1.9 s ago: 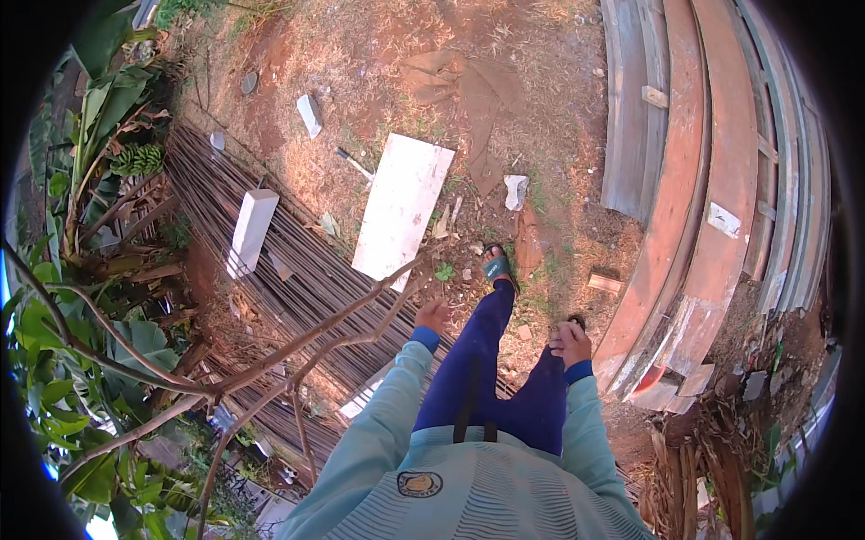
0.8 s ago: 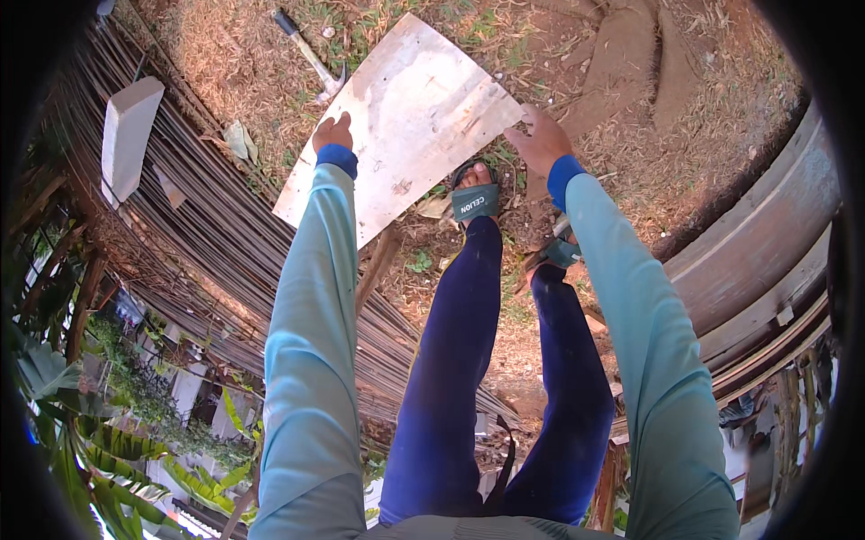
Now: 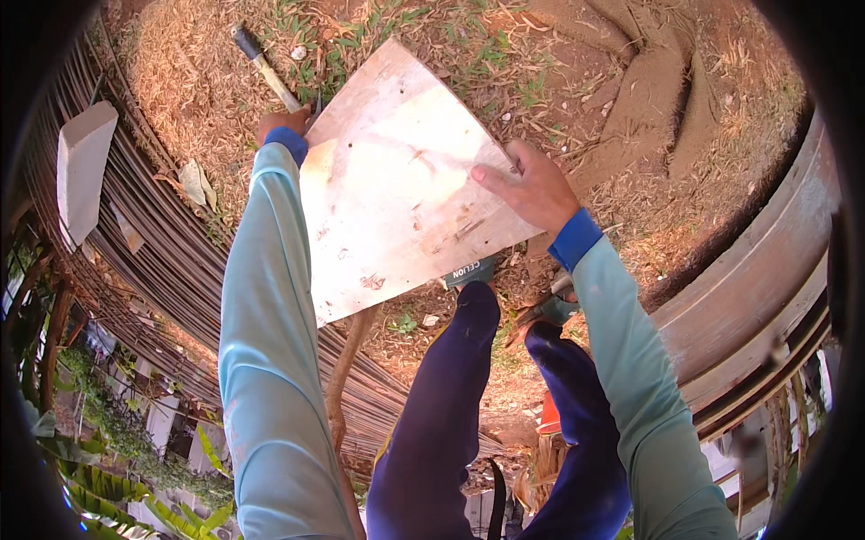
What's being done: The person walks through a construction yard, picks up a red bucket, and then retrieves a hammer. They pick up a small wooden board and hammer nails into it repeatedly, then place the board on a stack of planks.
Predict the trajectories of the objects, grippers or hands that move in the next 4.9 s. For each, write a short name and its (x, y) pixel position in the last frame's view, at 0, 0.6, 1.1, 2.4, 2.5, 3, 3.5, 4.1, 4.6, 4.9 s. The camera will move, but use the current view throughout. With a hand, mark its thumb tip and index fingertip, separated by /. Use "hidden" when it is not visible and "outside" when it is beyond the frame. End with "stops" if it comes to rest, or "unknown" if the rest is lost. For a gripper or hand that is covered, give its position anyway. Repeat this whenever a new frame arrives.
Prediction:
worn plywood board: (403, 186) (382, 278) (162, 283) outside outside outside (437, 508) outside (751, 410) (744, 415)
claw hammer: (277, 84) (181, 79) hidden hidden hidden outside outside outside outside outside
left hand: (309, 107)/(286, 128) (176, 111)/(205, 108) (47, 268)/(62, 234) outside outside (364, 534)/(298, 495) (349, 493)/(353, 462) unknown
right hand: (481, 173)/(507, 169) (450, 283)/(476, 285) (195, 148)/(324, 124) outside outside (418, 504)/(415, 490) (639, 516)/(629, 518) outside (629, 531)/(624, 531) (615, 518)/(610, 517)

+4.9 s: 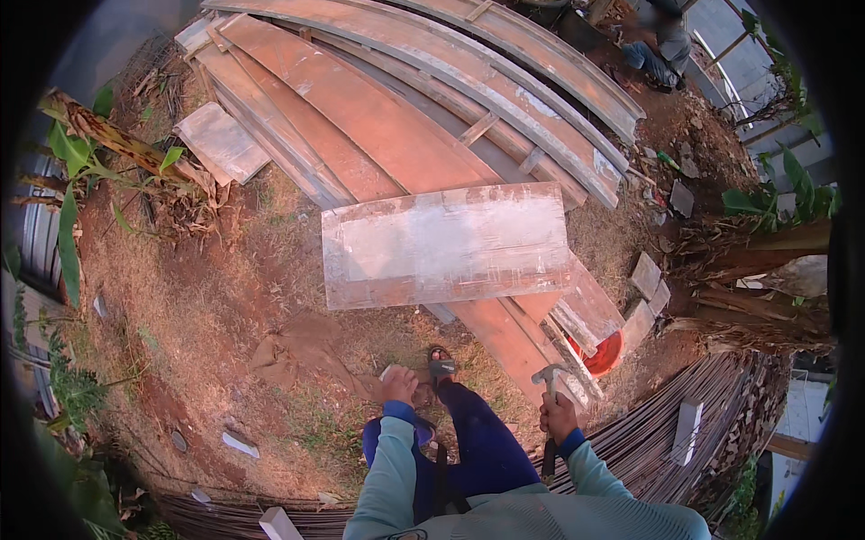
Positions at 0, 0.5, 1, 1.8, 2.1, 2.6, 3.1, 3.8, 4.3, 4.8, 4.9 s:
worn plywood board: (446, 246) (446, 246) (422, 249) (391, 227) (397, 232) (411, 228) (425, 226) (449, 230) (447, 238) (448, 233) (456, 234)
claw hammer: (550, 409) (489, 383) (415, 326) (451, 329) (449, 296) (467, 305) (440, 306) (463, 317) (477, 334) (438, 328) (444, 328)
left hand: (399, 369)/(398, 364) (327, 322)/(328, 323) (348, 301)/(348, 302) (329, 285)/(330, 281) (336, 304)/(333, 300) (346, 292)/(343, 286) (360, 294)/(359, 287) (370, 274)/(386, 280) (386, 255)/(383, 276) (397, 264)/(386, 286) (398, 269)/(389, 290)
right hand: (547, 393)/(544, 399) (483, 383)/(480, 382) (407, 325)/(412, 323) (427, 325)/(433, 322) (434, 302)/(436, 296) (440, 311)/(445, 302) (441, 320)/(447, 311) (455, 328)/(460, 336) (467, 341)/(460, 344) (435, 343)/(446, 343) (445, 343)/(449, 349)

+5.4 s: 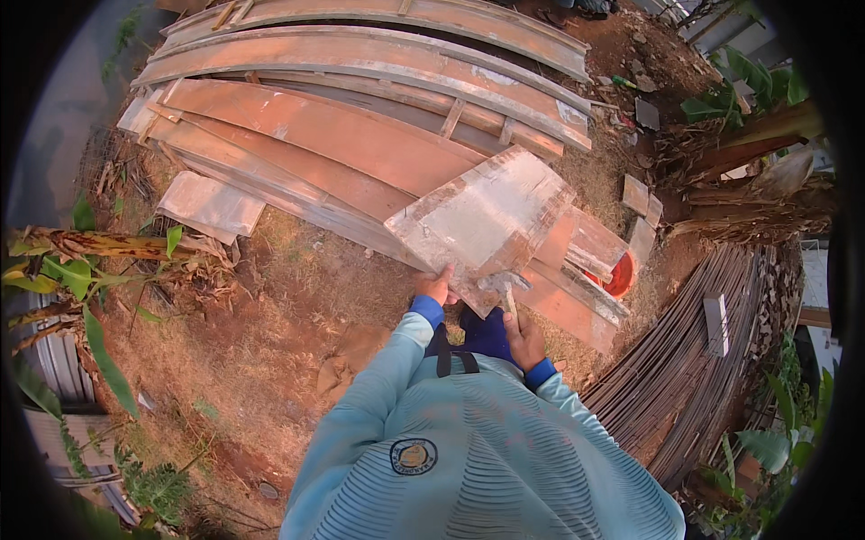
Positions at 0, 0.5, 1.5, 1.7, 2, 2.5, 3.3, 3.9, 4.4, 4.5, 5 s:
worn plywood board: (484, 223) (489, 221) (496, 227) (500, 217) (495, 225) (502, 218) (511, 223) (511, 211) stops
claw hammer: (512, 308) (545, 281) (542, 214) (486, 250) (500, 191) (488, 243) (507, 247) (512, 228) (501, 240) (505, 241) (515, 201)
left hand: (451, 264)/(447, 275) (473, 264)/(475, 267) (470, 262)/(465, 256) (471, 260)/(469, 256) (475, 265)/(470, 256) (478, 274)/(472, 267) (490, 276)/(486, 274) (485, 265)/(481, 264) (484, 263)/(479, 263) (469, 252)/(470, 258) (458, 244)/(461, 259)
right hand: (508, 310)/(510, 319) (536, 281)/(536, 288) (534, 223)/(526, 233) (475, 238)/(482, 249) (485, 205)/(492, 213) (487, 233)/(497, 240) (505, 237)/(511, 247) (503, 225)/(510, 237) (493, 241)/(503, 249) (497, 241)/(506, 250) (505, 213)/(509, 222)

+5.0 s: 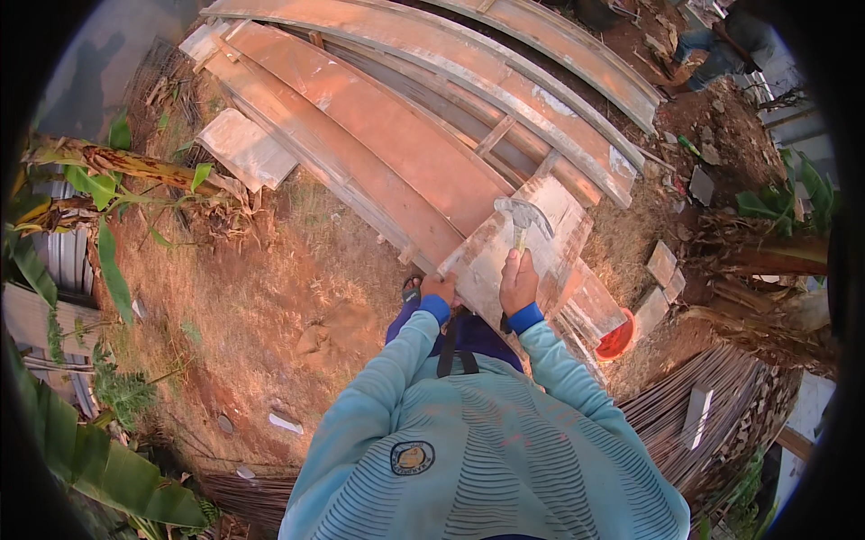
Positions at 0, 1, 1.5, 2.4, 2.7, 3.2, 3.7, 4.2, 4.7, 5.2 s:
worn plywood board: (520, 250) (523, 247) (537, 251) (507, 156) (452, 184) (446, 189) (472, 184) (492, 184) (490, 185) (479, 187)
claw hammer: (518, 251) (538, 282) (590, 379) (534, 303) (530, 273) (459, 281) (498, 286) (495, 283) (488, 290) (487, 296)
left hand: (453, 270)/(453, 284) (465, 291)/(445, 281) (503, 282)/(516, 270) (453, 120)/(451, 122) (392, 155)/(396, 158) (385, 188)/(386, 183) (446, 216)/(441, 216) (463, 224)/(461, 222) (461, 225)/(459, 220) (447, 226)/(445, 226)
right hand: (502, 261)/(506, 268) (540, 279)/(530, 292) (593, 375)/(577, 380) (539, 311)/(524, 316) (518, 283)/(504, 292) (466, 289)/(467, 298) (497, 299)/(507, 296) (492, 306)/(507, 293) (482, 311)/(497, 299) (500, 331)/(510, 318)

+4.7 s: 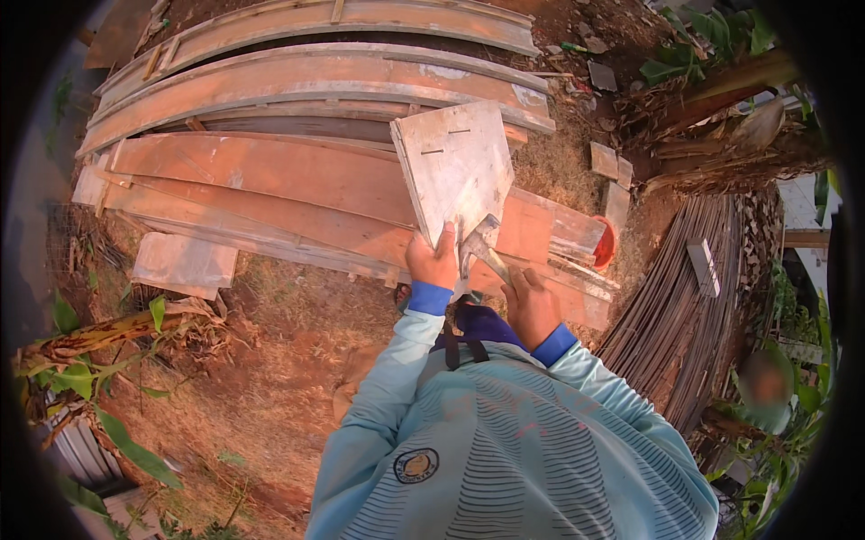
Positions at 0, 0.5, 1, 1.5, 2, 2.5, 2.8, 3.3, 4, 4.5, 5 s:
worn plywood board: (456, 175) (444, 182) (415, 199) (430, 210) (427, 209) (422, 214) (413, 223) (409, 225) (412, 224) (415, 225) (408, 219)
claw hammer: (501, 269) (505, 274) (478, 241) hidden hidden hidden (418, 268) (433, 265) (436, 272) (444, 269) (450, 286)
left hand: (449, 225)/(442, 221) (436, 233)/(430, 233) (399, 245)/(390, 245) (379, 283)/(379, 299) (386, 293)/(396, 294) (378, 294)/(374, 297) (395, 299)/(381, 297) (402, 297)/(386, 295) (406, 299)/(387, 297) (410, 297)/(391, 294) (407, 292)/(388, 288)
right hand: (508, 289)/(513, 271) (533, 297)/(535, 281) (504, 244)/(509, 235) (407, 277)/(411, 270) (397, 279)/(399, 275) (439, 256)/(441, 252) (441, 273)/(446, 264) (454, 256)/(463, 240) (459, 263)/(468, 248) (462, 269)/(472, 258) (479, 290)/(490, 282)

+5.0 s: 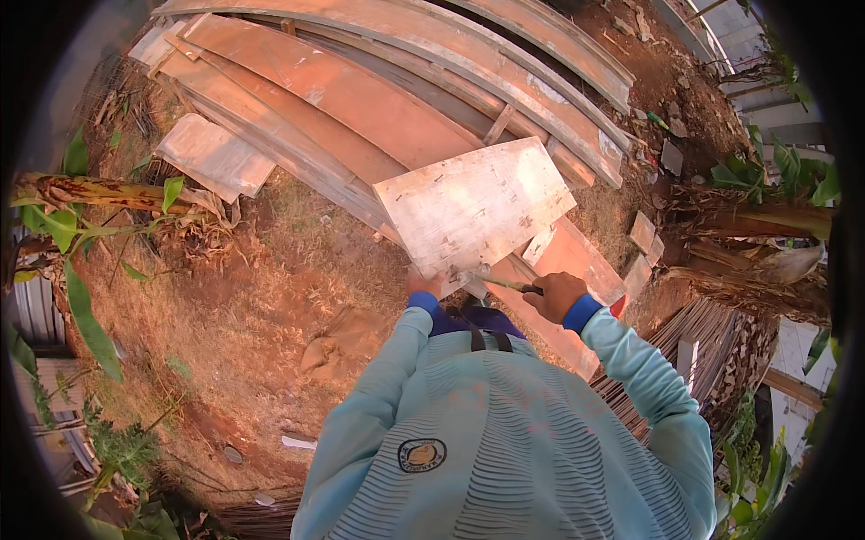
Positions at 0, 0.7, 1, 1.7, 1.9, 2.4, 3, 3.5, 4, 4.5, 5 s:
worn plywood board: (473, 205) (474, 213) (478, 213) (478, 213) (479, 217) (480, 216) (485, 215) (489, 208) (488, 208) (489, 214) (494, 220)
claw hammer: (503, 282) (500, 301) (520, 276) (494, 303) (486, 299) (494, 310) (481, 306) (471, 302) (472, 303) (478, 307) (481, 312)
left hand: (443, 272)/(425, 261) (433, 278)/(415, 271) (440, 281)/(423, 271) (444, 281)/(427, 274) (446, 282)/(429, 274) (449, 285)/(433, 277) (445, 289)/(431, 280) (434, 283)/(427, 280) (427, 284)/(419, 282) (431, 283)/(424, 278) (439, 288)/(427, 283)
right hand: (529, 296)/(538, 294) (519, 327)/(523, 319) (537, 316)/(541, 315) (501, 324)/(505, 332) (504, 333)/(509, 324) (508, 333)/(507, 329) (500, 345)/(503, 332) (483, 339)/(485, 332) (481, 341)/(484, 337) (486, 350)/(491, 346) (494, 354)/(496, 345)

